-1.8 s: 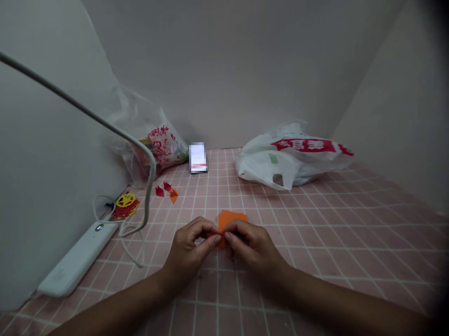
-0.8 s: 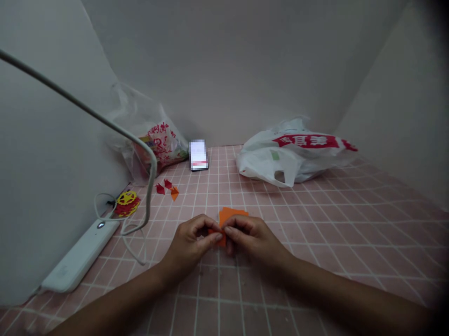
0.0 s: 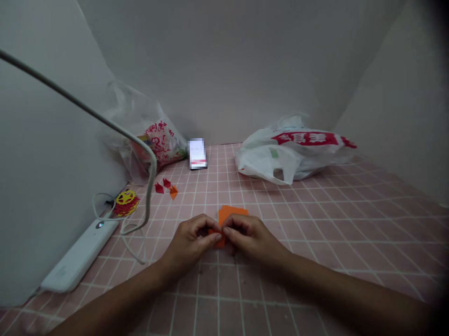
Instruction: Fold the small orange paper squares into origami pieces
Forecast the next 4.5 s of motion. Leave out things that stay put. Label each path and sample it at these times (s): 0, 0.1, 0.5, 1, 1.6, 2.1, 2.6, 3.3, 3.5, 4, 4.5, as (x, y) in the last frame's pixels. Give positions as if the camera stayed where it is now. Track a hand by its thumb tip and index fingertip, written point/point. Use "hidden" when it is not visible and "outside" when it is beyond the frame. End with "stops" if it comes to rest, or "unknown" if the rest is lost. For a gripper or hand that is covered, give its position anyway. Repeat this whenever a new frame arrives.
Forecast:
left hand: (219, 235)/(219, 236) (220, 235)/(219, 236) (219, 232)/(218, 230) (218, 231)/(220, 232) (220, 234)/(220, 227) (218, 225)/(217, 235) (218, 226)/(219, 235) (222, 235)/(219, 240) (220, 229)/(216, 233) (219, 227)/(214, 232) (218, 225)/(214, 228)
right hand: (221, 232)/(223, 241) (221, 231)/(223, 241) (220, 230)/(221, 235) (221, 230)/(221, 236) (222, 231)/(223, 238) (227, 226)/(226, 231) (227, 227)/(227, 233) (225, 230)/(223, 236) (223, 221)/(227, 239) (222, 232)/(226, 240) (222, 229)/(226, 237)

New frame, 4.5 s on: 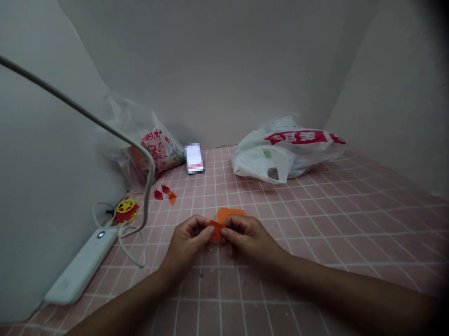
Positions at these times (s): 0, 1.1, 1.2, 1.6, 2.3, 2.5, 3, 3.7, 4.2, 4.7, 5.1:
small folded orange paper: (216, 231) (220, 225) (220, 224) (218, 226) (220, 230) (221, 230) (220, 228) (216, 220) (217, 223) (214, 229) (215, 231)
left hand: (216, 228)/(213, 231) (210, 220)/(216, 232) (215, 226)/(217, 229) (212, 227)/(211, 232) (217, 231)/(216, 235) (218, 231)/(218, 235) (213, 226)/(212, 232) (211, 223)/(209, 230) (215, 227)/(209, 220) (217, 231)/(218, 230) (222, 235)/(216, 239)

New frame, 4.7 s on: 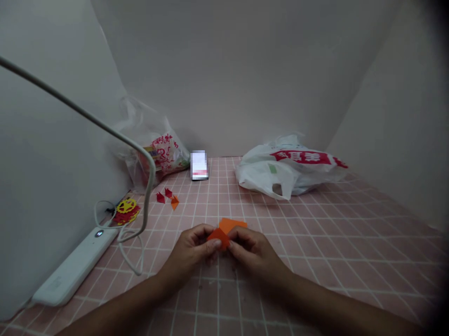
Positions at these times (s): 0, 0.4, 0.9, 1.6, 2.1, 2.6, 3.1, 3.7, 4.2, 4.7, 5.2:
small folded orange paper: (218, 239) (219, 241) (218, 240) (218, 242) (220, 241) (220, 243) (222, 244) (221, 246) (220, 245) (222, 248) (222, 250)
left hand: (222, 241)/(222, 241) (226, 246)/(220, 249) (225, 245)/(221, 249) (224, 245)/(221, 244) (221, 243)/(219, 237) (216, 234)/(222, 241) (218, 238)/(221, 240) stops
right hand: (226, 245)/(225, 251) (226, 243)/(232, 243) (227, 243)/(226, 246) (227, 245)/(229, 250) (227, 242)/(226, 246) (227, 241)/(226, 243) (227, 243)/(227, 246) (226, 244)/(227, 249) (226, 245)/(223, 250) (228, 241)/(227, 254) (226, 243)/(226, 255)

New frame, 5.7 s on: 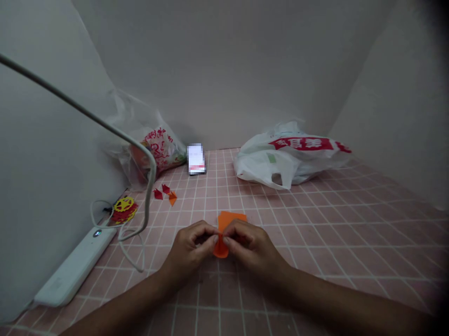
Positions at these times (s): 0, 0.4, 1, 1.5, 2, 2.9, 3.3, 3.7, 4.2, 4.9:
small folded orange paper: (221, 245) (222, 248) (222, 248) (222, 250) (221, 251) (222, 240) (224, 239) (222, 238) stops
left hand: (217, 236)/(222, 240) (217, 239)/(221, 244) (218, 239)/(219, 245) (218, 241)/(216, 247) (218, 243)/(218, 250) (215, 232)/(221, 243) (223, 244)/(220, 242) (217, 241)/(217, 244) (215, 241)/(215, 242) (219, 238)/(213, 239)
right hand: (225, 239)/(226, 248) (225, 242)/(227, 250) (223, 241)/(222, 243) (222, 242)/(222, 249) (222, 243)/(224, 251) (227, 232)/(228, 240) (229, 230)/(230, 239) (227, 234)/(228, 241) (226, 234)/(226, 240) (230, 229)/(225, 237)

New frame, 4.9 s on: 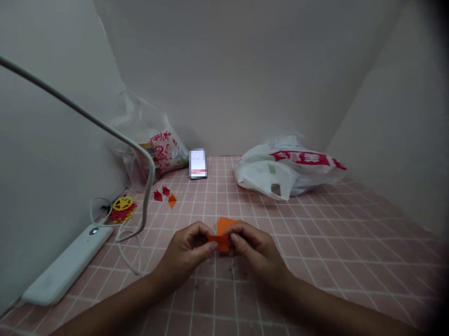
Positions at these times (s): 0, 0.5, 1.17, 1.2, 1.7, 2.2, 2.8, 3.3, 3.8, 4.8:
left hand: (219, 244)/(213, 244) (220, 243)/(214, 242) (219, 241)/(218, 227) (219, 241)/(218, 227) (218, 242)/(217, 234) (218, 242)/(214, 236) (218, 240)/(208, 233) (217, 239)/(208, 232) (218, 240)/(213, 237) (221, 242)/(217, 244)
right hand: (230, 235)/(225, 242) (230, 235)/(227, 244) (229, 240)/(225, 232) (230, 240)/(225, 232) (230, 240)/(225, 235) (230, 240)/(223, 238) (229, 242)/(223, 236) (228, 241)/(224, 236) (228, 242)/(223, 236) (229, 243)/(224, 233)

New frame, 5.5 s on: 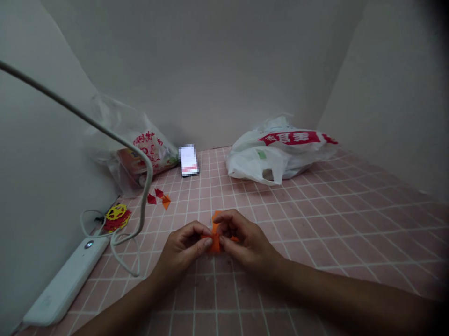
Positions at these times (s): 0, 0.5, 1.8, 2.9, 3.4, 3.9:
right hand: (221, 238)/(214, 226) (220, 240)/(215, 232) (220, 242)/(215, 235) (218, 238)/(214, 231) (217, 240)/(214, 236) (219, 242)/(215, 245)

